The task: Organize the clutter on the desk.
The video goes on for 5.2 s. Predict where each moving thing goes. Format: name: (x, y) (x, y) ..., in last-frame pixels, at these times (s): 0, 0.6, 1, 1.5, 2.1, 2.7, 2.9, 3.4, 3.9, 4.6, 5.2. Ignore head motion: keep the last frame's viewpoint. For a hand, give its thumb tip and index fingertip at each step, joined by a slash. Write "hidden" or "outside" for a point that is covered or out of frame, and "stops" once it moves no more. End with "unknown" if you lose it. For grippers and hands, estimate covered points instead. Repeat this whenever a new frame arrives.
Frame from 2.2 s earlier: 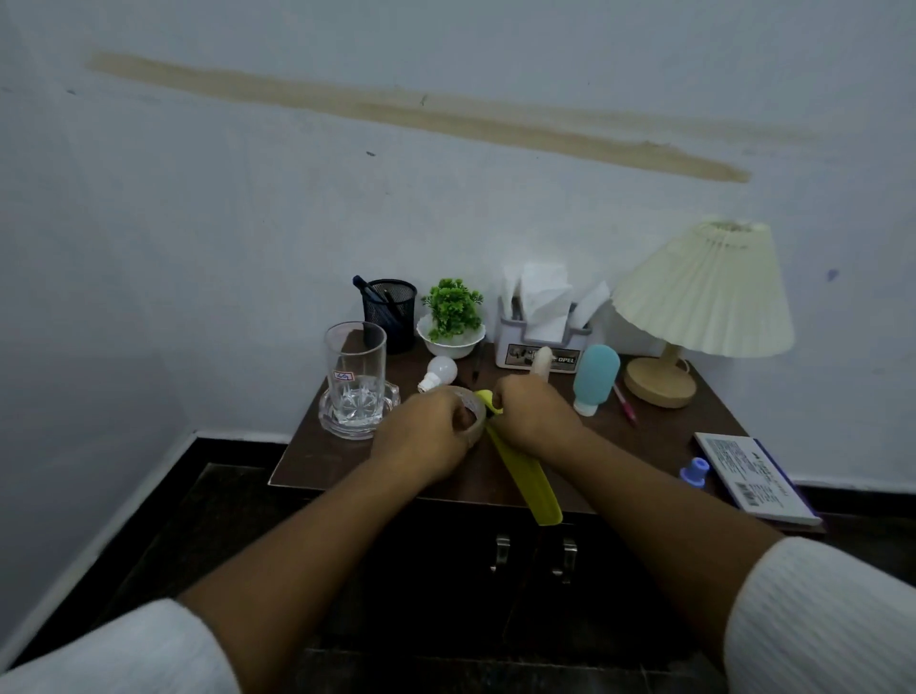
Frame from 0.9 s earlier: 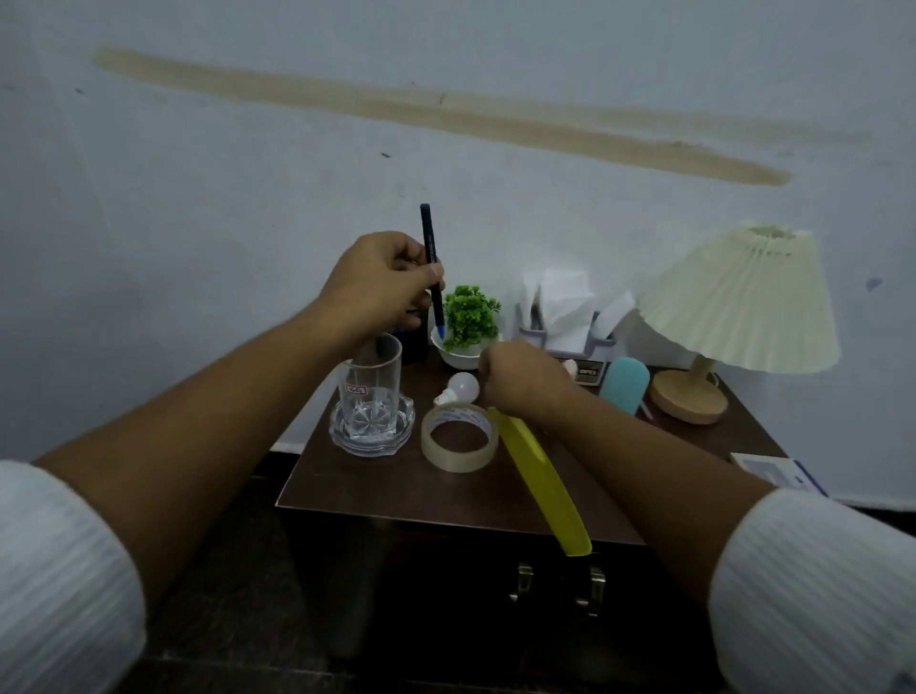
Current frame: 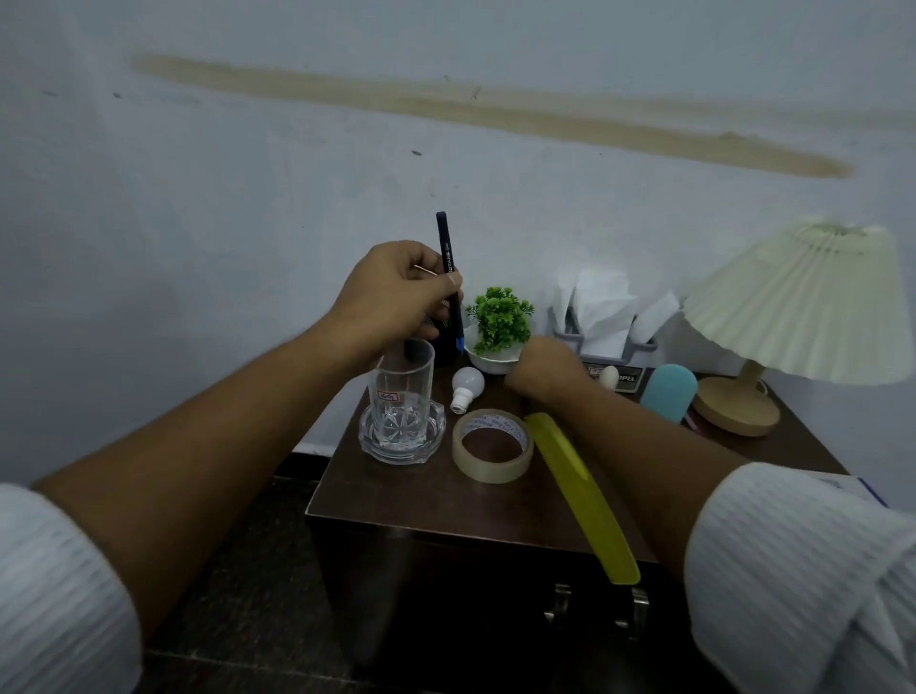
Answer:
black pen with blue tip: (451, 280) (447, 276) (429, 245) (428, 287) hidden hidden hidden hidden hidden hidden hidden
clear pen with black ends: hidden (549, 291) (504, 263) (455, 297) (455, 301) hidden hidden hidden hidden hidden hidden
white light bulb: (467, 388) (467, 388) (467, 388) (467, 388) (467, 388) (467, 388) (488, 399) (554, 399) (633, 473) (655, 468) (647, 475)
yellow comb: (584, 497) (584, 497) (584, 497) (584, 497) (584, 497) (584, 497) (584, 497) (584, 497) (584, 497) (593, 497) (572, 473)
left hand: (455, 276)/(453, 279) (452, 269)/(447, 272) (432, 246)/(429, 243) (421, 255)/(418, 248) (421, 262)/(420, 258) (480, 343)/(486, 333) (467, 336)/(479, 326) (523, 353)/(535, 345) (523, 474)/(528, 470) (594, 522)/(582, 480) (604, 546)/(589, 496)
right hand: (520, 384)/(530, 382) (532, 322)/(528, 325) (488, 274)/(486, 285) (463, 276)/(458, 278) (491, 326)/(478, 322) (515, 397)/(496, 374) (511, 405)/(479, 380) (535, 397)/(561, 393) (617, 470)/(643, 470) (640, 458)/(661, 458) (658, 525)/(645, 512)

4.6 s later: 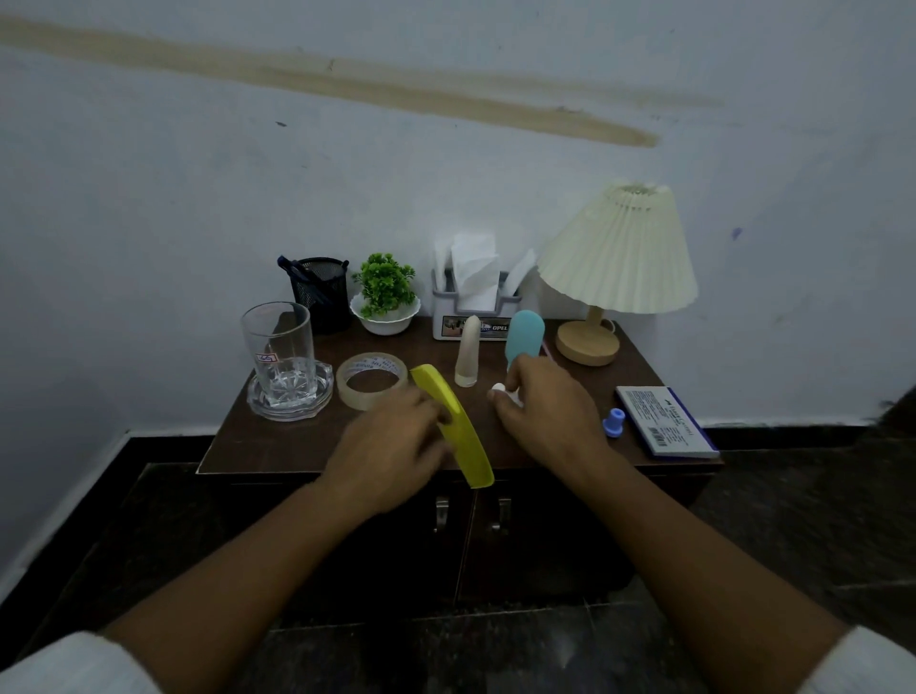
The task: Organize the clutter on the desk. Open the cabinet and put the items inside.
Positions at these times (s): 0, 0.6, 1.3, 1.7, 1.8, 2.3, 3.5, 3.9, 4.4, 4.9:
pink pen: (547, 351) (547, 351) (555, 365) (560, 373) (556, 378) (378, 306) (323, 268) stops
yellow comb: (455, 424) (434, 405) (426, 399) stops
left hand: (453, 442)/(447, 412) (462, 459)/(455, 425) (478, 412)/(477, 395) (471, 418)/(472, 404) (475, 416)/(479, 407) (392, 315)/(398, 325) (238, 232)/(256, 261) (196, 324)/(213, 340) (424, 512)/(420, 518) (425, 559)/(431, 552)
right hand: (490, 388)/(508, 386) (509, 439)/(501, 432) (547, 366)/(546, 356) (560, 380)/(564, 384) (559, 391)/(560, 397) (407, 304)/(411, 303) (345, 246)/(333, 240) (370, 348)/(366, 346) (468, 486)/(461, 496) (497, 502)/(486, 508)

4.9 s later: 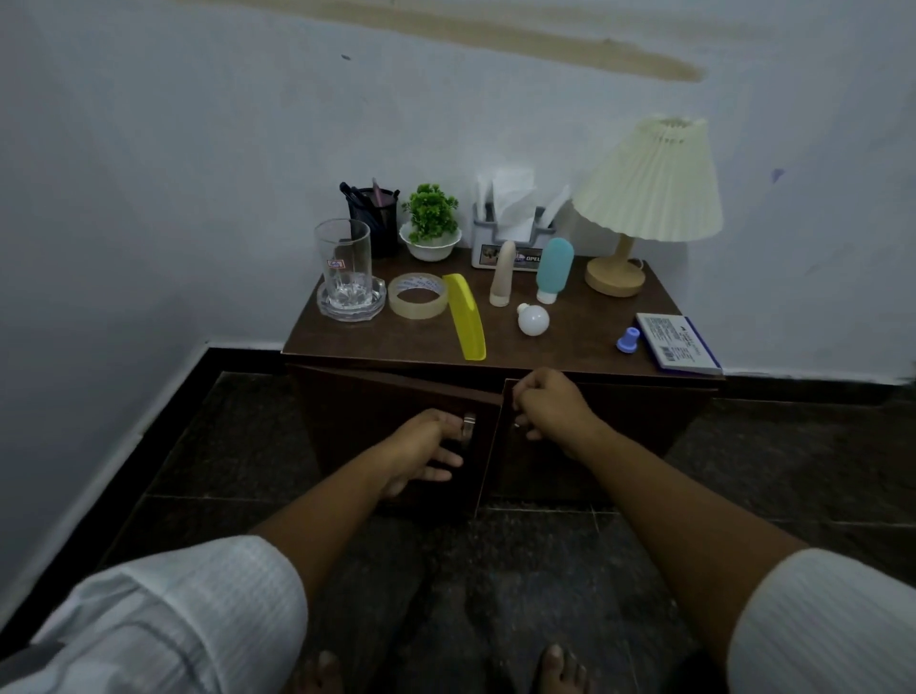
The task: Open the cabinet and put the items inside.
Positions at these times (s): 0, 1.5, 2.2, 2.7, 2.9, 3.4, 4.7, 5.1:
dark wooden cabinet door: (396, 441) (290, 511) (251, 428) stops
dark wooden cabinet door: (601, 441) (601, 441) (601, 441) (601, 441) (601, 441) (600, 476) (746, 544) (746, 553)
left hand: (458, 431)/(462, 429) (207, 495)/(245, 500) (311, 414)/(351, 398) (499, 397)/(500, 385) (493, 386)/(507, 385) (520, 445)/(543, 458) (812, 496)/(814, 557) (749, 436)/(744, 476)
right hand: (520, 393)/(510, 398) (307, 528)/(280, 519) (382, 473)/(357, 454) (579, 438)/(574, 419) (578, 443)/(569, 412) (606, 476)/(588, 475) (824, 518)/(810, 523) (757, 446)/(748, 434)

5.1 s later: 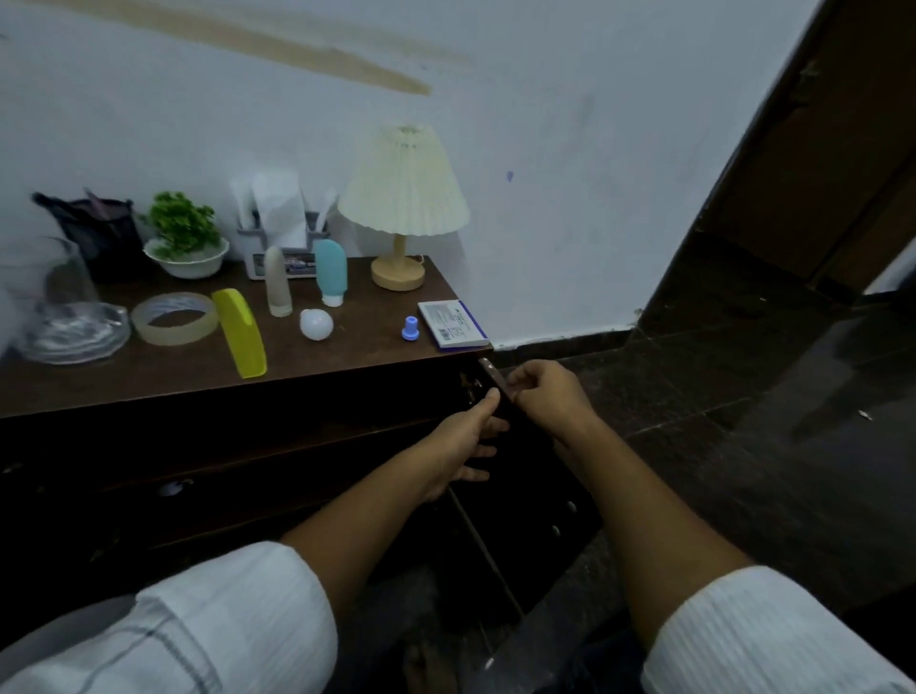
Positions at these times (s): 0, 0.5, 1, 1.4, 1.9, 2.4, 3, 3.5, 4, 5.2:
small blue stamp: (411, 328) (411, 328) (411, 328) (412, 328) (411, 342) (393, 419) (382, 420) (382, 412) (395, 406) (405, 400)
flat white and blue ink pad box: (452, 323) (452, 323) (445, 322) (444, 322) (438, 341) (426, 412) (410, 412) (417, 402) (428, 397) (430, 394)
dark wooden cabinet door: (532, 486) (526, 446) stops
left hand: (499, 390)/(510, 424) (348, 326)/(357, 328) (359, 327)/(365, 322) (410, 330)/(408, 305) (414, 345)/(412, 338) (395, 422)/(394, 417) (384, 424)/(385, 418) (388, 414)/(386, 408) (398, 407)/(395, 402) (399, 433)/(385, 419)
right hand: (514, 397)/(507, 389) (429, 322)/(429, 312) (437, 319)/(454, 305) (427, 336)/(458, 315) (424, 364)/(457, 343) (423, 434)/(445, 414) (403, 428)/(428, 401) (420, 441)/(426, 418) (422, 447)/(426, 408) (423, 449)/(433, 414)

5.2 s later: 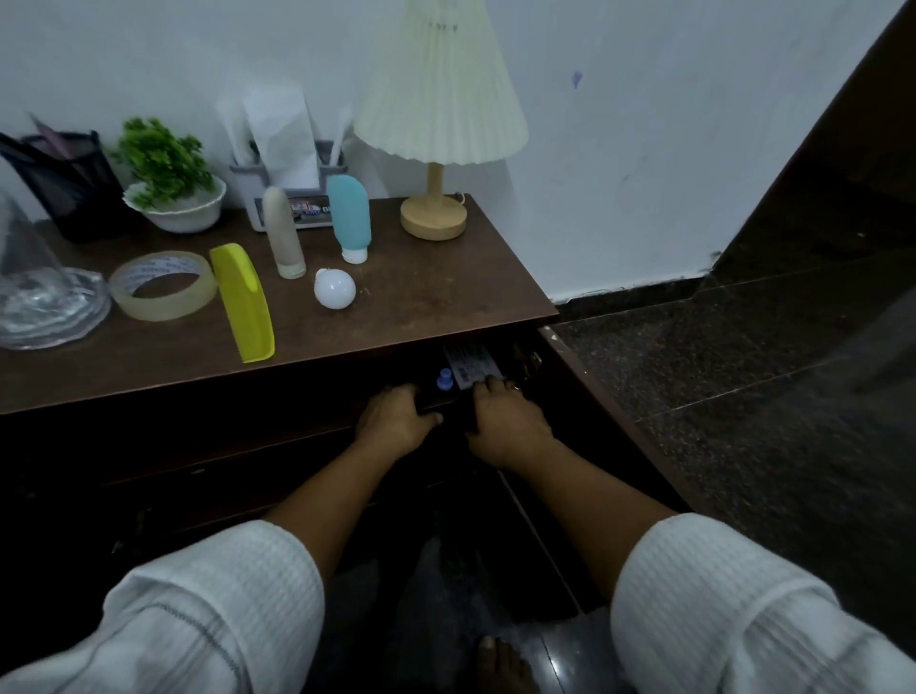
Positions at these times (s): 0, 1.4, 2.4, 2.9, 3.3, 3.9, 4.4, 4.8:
white light bulb: (334, 288) (363, 371) (404, 380) (411, 373) (423, 362) (359, 392) stops
left hand: (440, 415)/(422, 396) (339, 387)/(342, 390) (391, 393)/(395, 378) (396, 394)/(393, 378) (403, 383)/(408, 369) (320, 419)/(333, 408) (218, 370)/(233, 359) (208, 351)/(210, 309)
right hand: (469, 435)/(479, 392) (361, 395)/(369, 360) (401, 398)/(398, 382) (417, 410)/(412, 384) (418, 408)/(406, 389) (397, 414)/(389, 398) (293, 365)/(273, 357) (245, 349)/(265, 341)

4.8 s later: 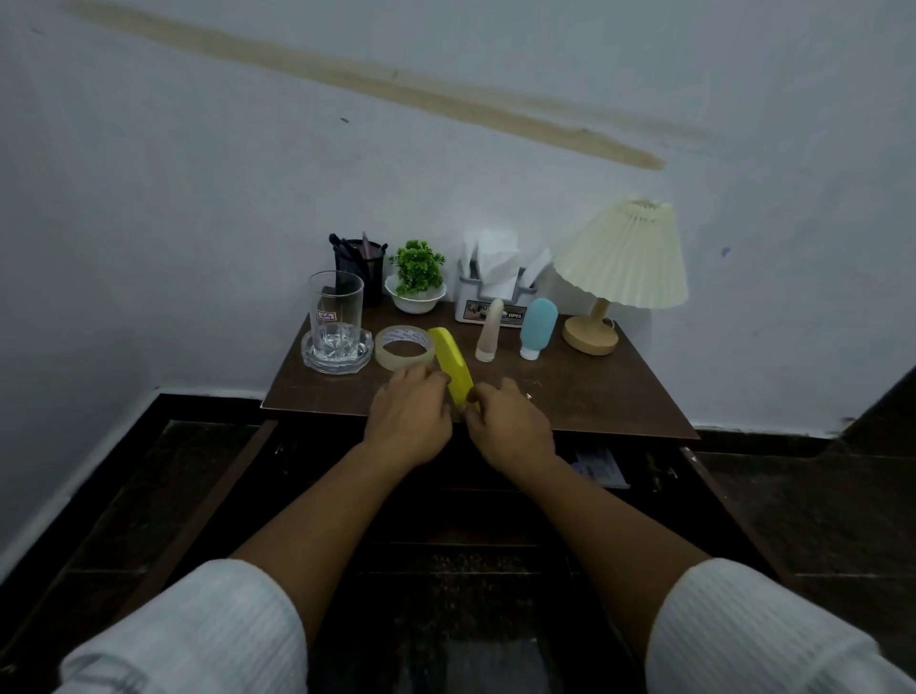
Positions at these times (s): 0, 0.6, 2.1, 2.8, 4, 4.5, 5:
roll of clear tape: (404, 348) (416, 362) (438, 466) (479, 457) (493, 456) stops
yellow comb: (452, 366) (473, 381) (488, 485) (538, 468) stops
left hand: (445, 402)/(446, 373) (432, 390)/(433, 361) (421, 489)/(431, 490) (478, 479)/(478, 462) (505, 499)/(494, 480) (506, 390)/(493, 382) (502, 344)/(480, 330)
right hand: (466, 407)/(473, 404) (492, 416)/(511, 416) (511, 513)/(505, 520) (547, 496)/(545, 493) (534, 509)/(534, 499) (554, 385)/(559, 379) (527, 342)/(547, 331)

